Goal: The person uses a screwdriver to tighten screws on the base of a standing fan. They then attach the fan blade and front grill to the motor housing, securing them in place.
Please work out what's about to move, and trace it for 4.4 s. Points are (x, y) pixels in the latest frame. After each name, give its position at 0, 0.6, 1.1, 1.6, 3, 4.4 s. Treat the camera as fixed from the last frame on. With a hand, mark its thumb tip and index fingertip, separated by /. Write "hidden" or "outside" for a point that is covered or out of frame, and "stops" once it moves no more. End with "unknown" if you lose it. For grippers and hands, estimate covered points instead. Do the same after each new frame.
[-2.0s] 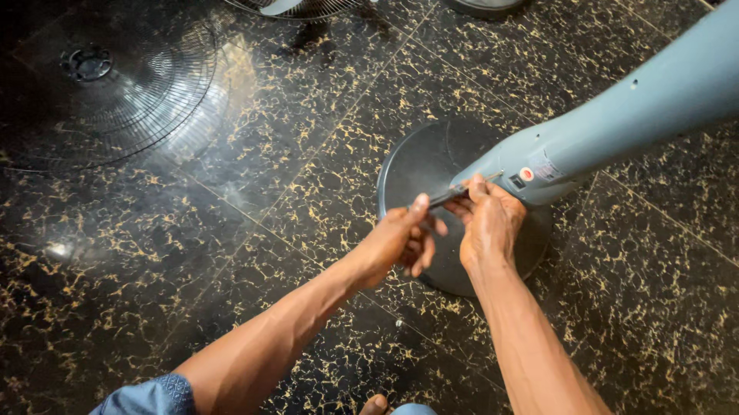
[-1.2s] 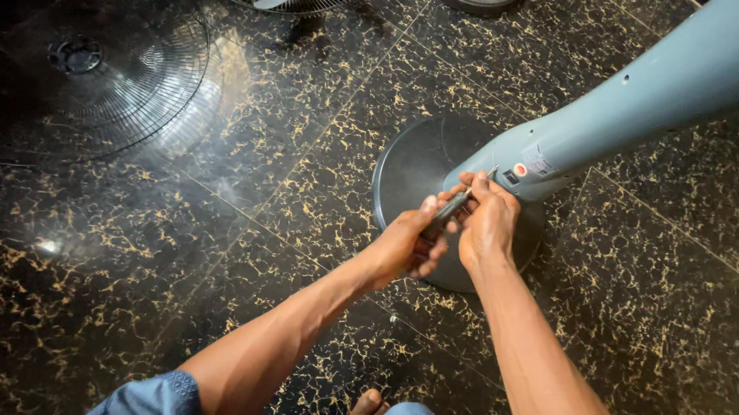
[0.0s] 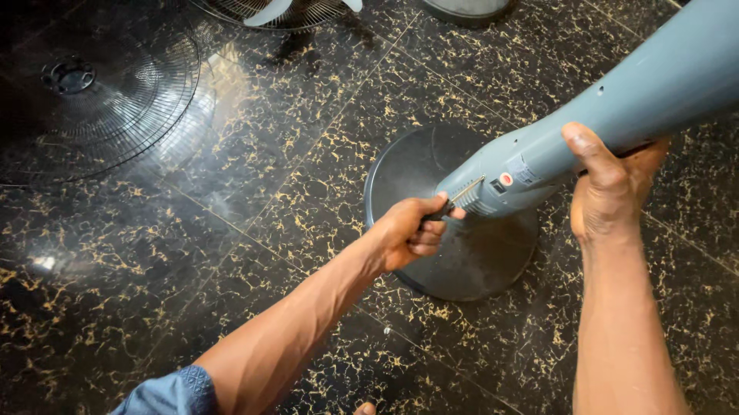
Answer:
black-handled screwdriver: (450, 204) (454, 207) (446, 214) (462, 193) (461, 191) (451, 199)
left hand: (445, 188)/(450, 211) (447, 189)/(456, 213) (439, 194)/(459, 221) (450, 205)/(442, 204) (451, 201)/(451, 196) (444, 194)/(461, 201)
right hand: (572, 139)/(649, 90) (571, 139)/(653, 98) (569, 144)/(647, 102) (574, 139)/(656, 102) stops

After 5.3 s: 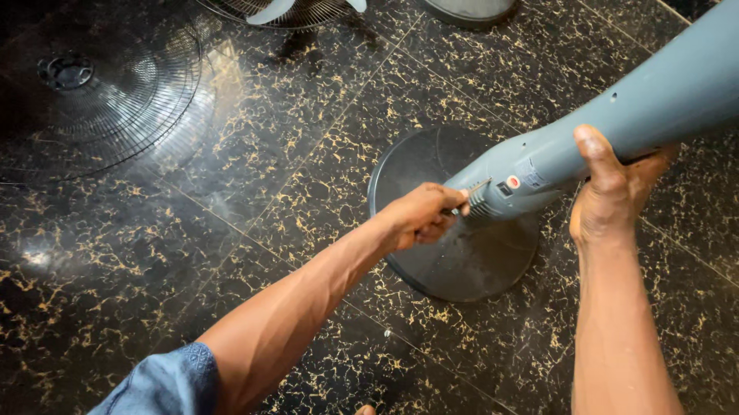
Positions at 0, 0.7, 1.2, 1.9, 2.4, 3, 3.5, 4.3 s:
black-handled screwdriver: (465, 197) (471, 195) (490, 144) outside hidden hidden hidden hidden
light blue standing fan: (575, 146) (582, 152) outside outside hidden hidden hidden hidden
left hand: (466, 191)/(465, 214) (471, 200)/(459, 203) (496, 159)/(477, 178) outside unknown
right hand: (579, 145)/(664, 110) (588, 148)/(663, 112) (725, 156)/outside outside outside unknown

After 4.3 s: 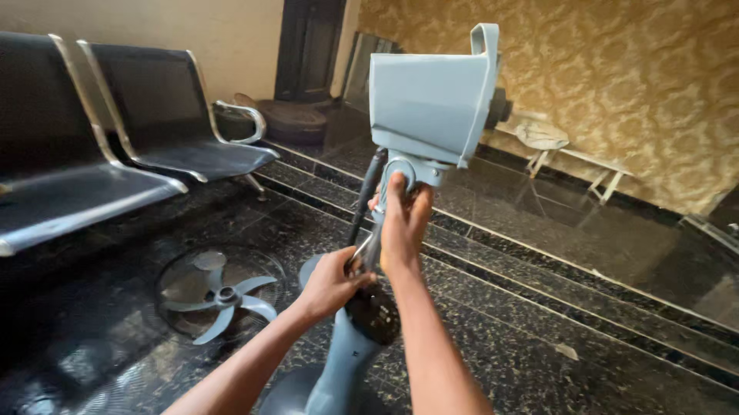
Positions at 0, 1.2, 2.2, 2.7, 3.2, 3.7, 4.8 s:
black-handled screwdriver: (356, 255) (362, 241) (359, 237) (375, 229) (405, 247) (411, 234) (411, 234)
light blue standing fan: (378, 244) (378, 223) (372, 225) (388, 219) (421, 220) (430, 230) (424, 216)
left hand: (374, 281)/(354, 273) (375, 259)/(357, 261) (375, 257)/(360, 254) (392, 253)/(385, 242) (421, 254)/(415, 238) (423, 254)/(406, 250) (426, 251)/(409, 249)
right hand: (396, 174)/(395, 176) (384, 176)/(389, 174) (372, 191)/(380, 163) (388, 160)/(390, 173) (419, 175)/(451, 173) (422, 197)/(438, 186) (435, 164)/(460, 129)

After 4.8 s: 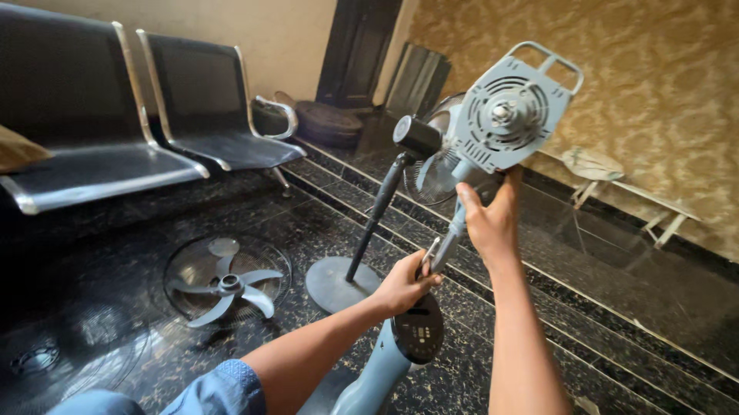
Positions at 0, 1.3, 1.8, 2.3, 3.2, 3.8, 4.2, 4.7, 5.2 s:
black-handled screwdriver: (426, 258) (336, 265) (317, 278) (294, 266) (275, 308) (275, 352) (289, 355) (288, 362) (263, 361)
light blue standing fan: (449, 240) (483, 315) (483, 330) (297, 344) stops
grey five-blade fan propeller: (229, 285) (229, 285) (229, 285) (229, 285) (229, 285) (240, 262) (234, 266) (214, 267) (202, 258)
left hand: (440, 279)/(421, 273) (333, 272)/(333, 284) (317, 286)/(315, 294) (286, 277)/(292, 280) (226, 285)/(227, 280) (217, 294)/(218, 282) (212, 312)/(211, 291) (205, 308)/(200, 290) (187, 296)/(181, 282)
right hand: (460, 186)/(494, 152) (490, 232)/(552, 207) (482, 221)/(489, 213) (306, 189)/(307, 180) (266, 319)/(265, 319) (268, 362)/(271, 360) (279, 366)/(281, 363) (277, 372)/(281, 366) (259, 374)/(268, 364)

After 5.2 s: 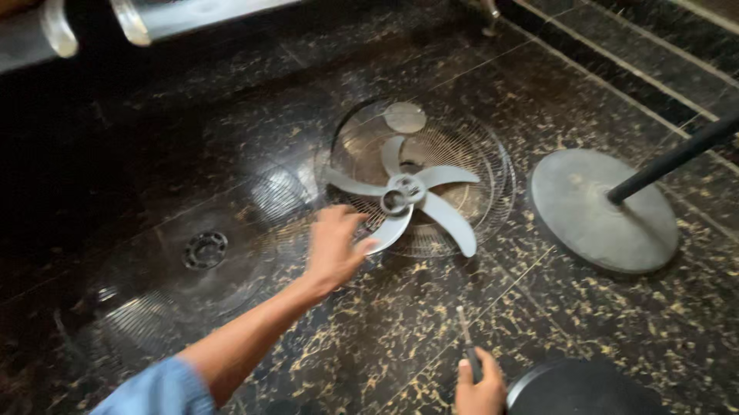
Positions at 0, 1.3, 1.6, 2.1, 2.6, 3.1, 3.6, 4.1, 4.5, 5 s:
black-handled screwdriver: (469, 345) (462, 328) (468, 331) hidden hidden hidden hidden hidden hidden hidden
wire fan grill with black centre ring: (206, 250) (218, 272) (256, 225) (606, 25) hidden hidden hidden hidden hidden hidden
left hand: (374, 243)/(363, 215) (281, 272)/(265, 258) (315, 240)/(299, 224) (669, 79)/(642, 13) unknown
right hand: (464, 364)/(477, 351) (456, 338)/(482, 325) (469, 343)/(494, 333) unknown

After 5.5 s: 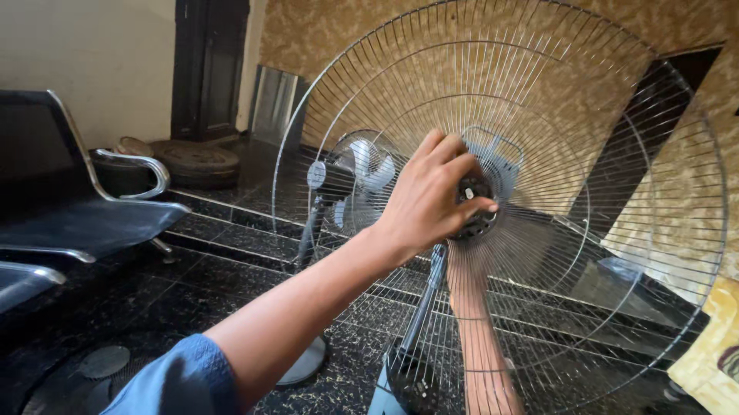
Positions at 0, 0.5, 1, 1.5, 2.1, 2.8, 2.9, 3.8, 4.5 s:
light blue standing fan: (436, 267) (417, 274) stops
wire fan grill with black centre ring: (470, 205) (461, 199) (462, 194) (460, 190) (459, 192) (460, 187) stops
left hand: (491, 210)/(476, 174) (466, 195)/(449, 186) (462, 193)/(450, 189) (459, 196)/(444, 194) (455, 198)/(451, 184) (456, 209)/(459, 181) stops
right hand: (481, 213)/(461, 195) (615, 275)/(562, 246) (645, 259)/(627, 255) (647, 228)/(623, 230) (631, 239)/(615, 243) (632, 230)/(621, 233) (629, 229)/(617, 232) (619, 234)/(612, 237) (469, 206)/(472, 149)

